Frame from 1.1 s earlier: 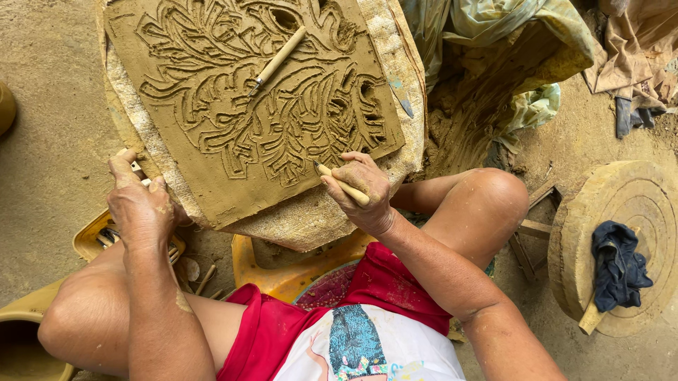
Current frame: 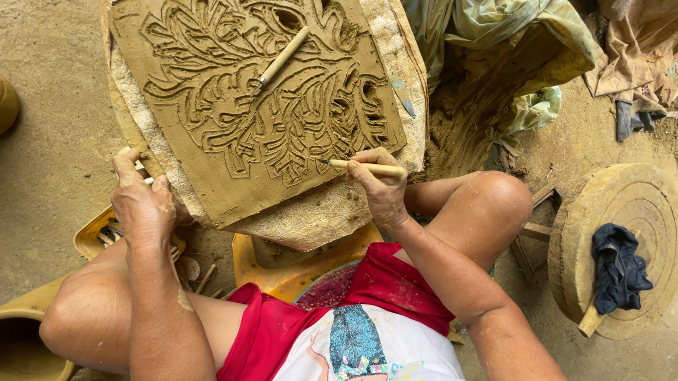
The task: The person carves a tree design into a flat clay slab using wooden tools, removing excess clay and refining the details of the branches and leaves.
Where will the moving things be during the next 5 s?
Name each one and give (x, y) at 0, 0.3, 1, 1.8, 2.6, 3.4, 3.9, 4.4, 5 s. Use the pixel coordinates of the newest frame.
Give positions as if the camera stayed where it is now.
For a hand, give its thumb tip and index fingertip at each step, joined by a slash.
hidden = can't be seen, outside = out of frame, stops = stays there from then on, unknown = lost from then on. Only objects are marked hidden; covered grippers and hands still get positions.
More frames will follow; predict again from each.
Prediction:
wooden-handled carving tool: (363, 167) (362, 163) (360, 164) (361, 164) (368, 171) (388, 145) (366, 147) (368, 155) (369, 159)
left hand: (163, 179)/(135, 154) (161, 179)/(135, 155) (158, 179)/(134, 153) (160, 181)/(134, 155) (124, 155)/(127, 167) (204, 173)/(199, 180) (184, 192)/(140, 169) stops
right hand: (354, 164)/(354, 165) (353, 160)/(354, 159) (348, 161)/(351, 162) (346, 164)/(347, 162) (357, 169)/(358, 173) (374, 142)/(373, 148) (352, 143)/(351, 146) (355, 151)/(354, 154) (358, 153)/(358, 156)

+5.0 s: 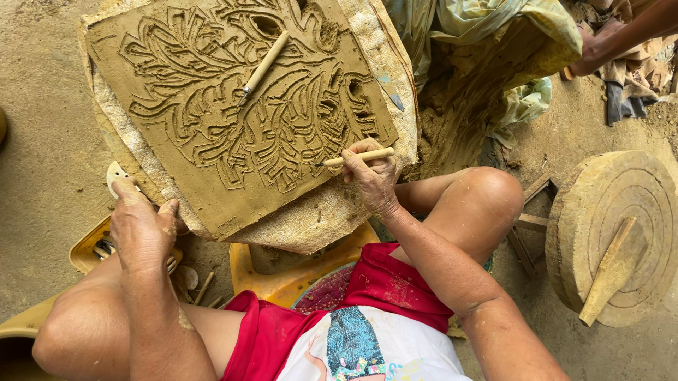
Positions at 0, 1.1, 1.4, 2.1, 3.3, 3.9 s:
wooden-handled carving tool: (358, 158) (322, 216) (313, 209) (311, 205) (381, 178) (354, 206)
left hand: (178, 203)/(125, 181) (180, 203)/(115, 161) (183, 207)/(125, 164) (181, 205)/(123, 162) (141, 176)/(119, 168) (303, 219)/(303, 210)
right hand: (347, 152)/(348, 155) (319, 213)/(312, 200) (314, 205)/(306, 187) (304, 202)/(303, 183) (363, 176)/(362, 170) (343, 223)/(338, 215)

